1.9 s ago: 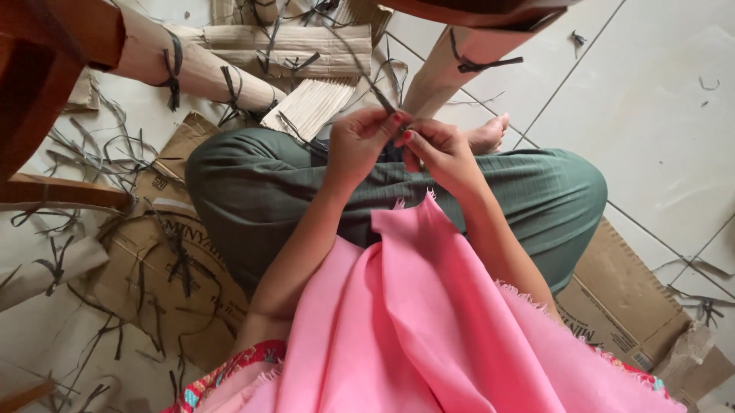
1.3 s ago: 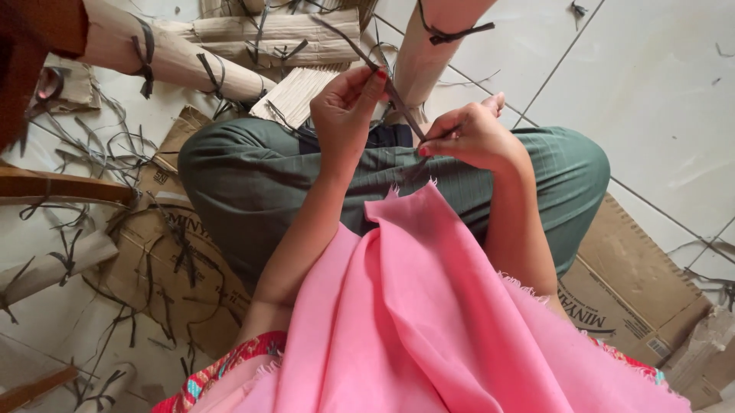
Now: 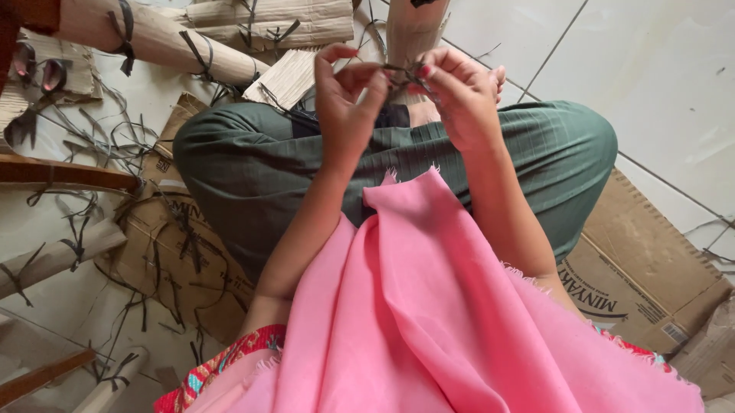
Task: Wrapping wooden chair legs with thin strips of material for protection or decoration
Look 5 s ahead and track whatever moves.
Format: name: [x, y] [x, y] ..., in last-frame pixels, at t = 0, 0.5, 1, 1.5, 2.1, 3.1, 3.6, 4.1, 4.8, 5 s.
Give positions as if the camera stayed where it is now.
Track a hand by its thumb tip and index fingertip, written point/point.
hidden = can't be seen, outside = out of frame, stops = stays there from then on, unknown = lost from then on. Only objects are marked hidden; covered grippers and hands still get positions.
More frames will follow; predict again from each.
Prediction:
long thin dark strip: [402, 78] [402, 90] [414, 115] [394, 98] [398, 88] stops
thin black strip: hidden hidden hidden hidden hidden [328, 48] [359, 59] [390, 78] [466, 29] outside
left hand: [382, 77]/[356, 58] [315, 63]/[289, 52] [392, 133]/[376, 142] [388, 108]/[380, 134] [328, 77]/[327, 96] [332, 68]/[326, 52] [364, 68]/[362, 64] [405, 92]/[399, 85] [381, 72]/[384, 63] [365, 58]/[367, 45]
right hand: [426, 68]/[425, 71] [478, 47]/[475, 49] [514, 31]/[506, 36] [476, 55]/[501, 17] [385, 120]/[382, 116] [343, 66]/[344, 40] [363, 100]/[356, 93] [400, 92]/[404, 71] [521, 50]/[511, 43] [549, 20]/[538, 14]

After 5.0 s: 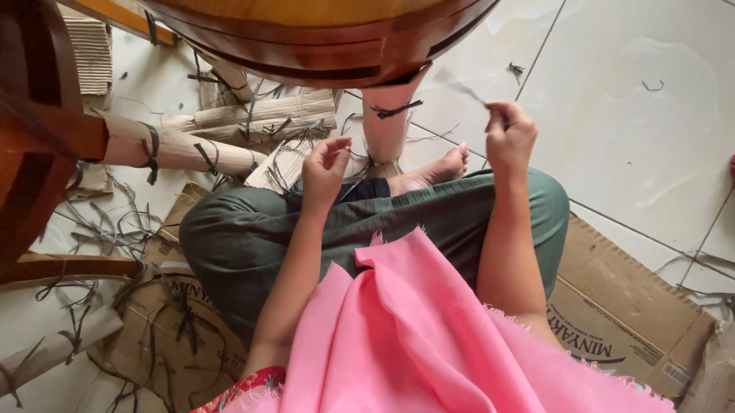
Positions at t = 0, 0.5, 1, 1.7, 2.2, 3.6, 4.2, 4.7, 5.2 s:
thin black strip: [465, 92] [418, 92] [356, 120] [390, 149] [386, 152] [378, 154] [380, 145] [384, 145] [391, 150]
left hand: [348, 150]/[349, 140] [354, 91]/[344, 82] [329, 119]/[328, 113] [396, 153]/[392, 145] [397, 160]/[397, 159] [386, 162]/[380, 162] [363, 151]/[355, 155] [394, 165]/[385, 162] [395, 154]/[395, 152]
right hand: [493, 112]/[483, 108] [427, 88]/[418, 89] [413, 116]/[412, 111] [402, 165]/[401, 166] [396, 159]/[392, 162] [389, 162]/[383, 162] [408, 141]/[400, 145] [408, 143]/[403, 144] [395, 160]/[401, 156]

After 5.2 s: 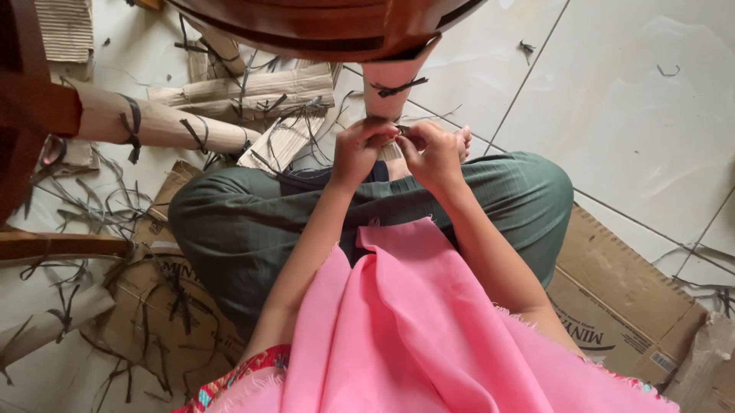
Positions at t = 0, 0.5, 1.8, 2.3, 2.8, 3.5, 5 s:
thin black strip: [392, 127] [384, 124] [379, 125] [381, 125] [382, 126] [395, 111] [395, 111]
left hand: [396, 132]/[396, 130] [392, 131]/[393, 125] [379, 133]/[365, 118] [377, 131]/[366, 124] [378, 132]/[359, 121] [357, 138]/[352, 121] [267, 178]/[267, 160]
right hand: [396, 138]/[402, 134] [392, 132]/[394, 123] [394, 127]/[384, 126] [388, 131]/[382, 131] [389, 135]/[381, 135] [382, 131]/[407, 106] [300, 157]/[298, 134]

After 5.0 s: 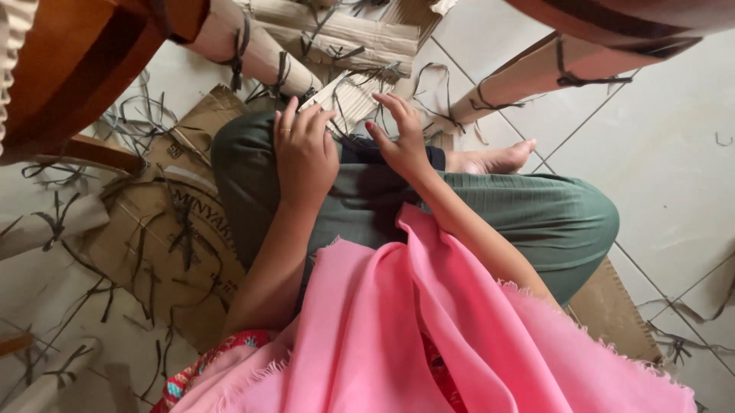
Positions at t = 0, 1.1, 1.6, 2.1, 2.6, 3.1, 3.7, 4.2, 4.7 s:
flat black strip: hidden [336, 104] [404, 155] [537, 122] [559, 88] [606, 65] [524, 71] [465, 122] [471, 130]
left hand: [329, 136]/[337, 117] [308, 91]/[337, 83] [412, 145]/[401, 159] [492, 180]/[492, 176] [459, 110]/[464, 102] [447, 86]/[451, 79] [458, 72]/[460, 75] [449, 131]/[444, 128] [473, 129]/[475, 126]
right hand: [368, 122]/[374, 97] [397, 118]/[402, 92] [405, 126]/[394, 117] [555, 141]/[550, 134] [611, 110]/[603, 106] [628, 97]/[621, 91] [522, 77]/[517, 74] [488, 136]/[480, 134] [465, 155]/[461, 156]

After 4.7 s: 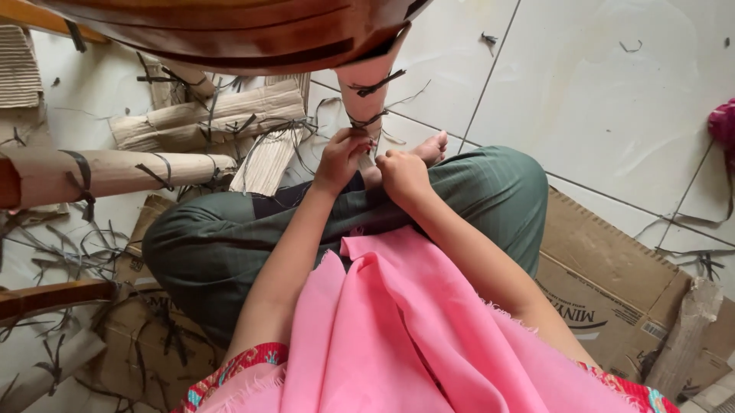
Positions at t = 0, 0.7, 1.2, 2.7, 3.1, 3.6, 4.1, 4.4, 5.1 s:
flat black strip: [374, 145] [363, 149] [355, 132] [362, 138] [360, 142] [366, 138] stops
left hand: [371, 144]/[371, 141] [364, 143]/[366, 142] [359, 136]/[353, 126] [364, 141]/[364, 144] [346, 139]/[349, 142] [348, 140]/[346, 139] [370, 137]/[370, 135] stops
right hand: [384, 166]/[382, 168] [370, 155]/[372, 147] [366, 142]/[365, 144] [366, 142]/[364, 141] [369, 142]/[370, 141] [383, 126]/[382, 127] [382, 130]/[382, 127] [380, 140]/[379, 134] [371, 145]/[371, 136]

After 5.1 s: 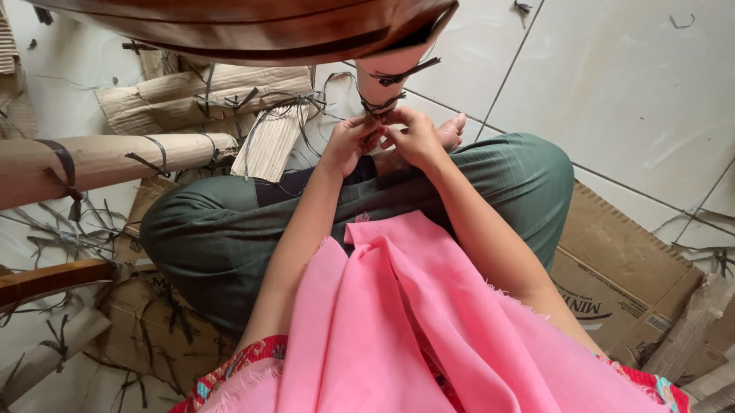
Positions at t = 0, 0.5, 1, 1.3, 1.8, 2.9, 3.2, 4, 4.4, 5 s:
right hand: [381, 127]/[381, 116] [388, 132]/[394, 129] [373, 132]/[380, 126] [374, 124]/[377, 121] [379, 124]/[380, 118] [379, 121]/[382, 120] [388, 124]/[385, 125] [384, 123]/[389, 123] [385, 123]/[386, 125] [381, 118]/[382, 114]

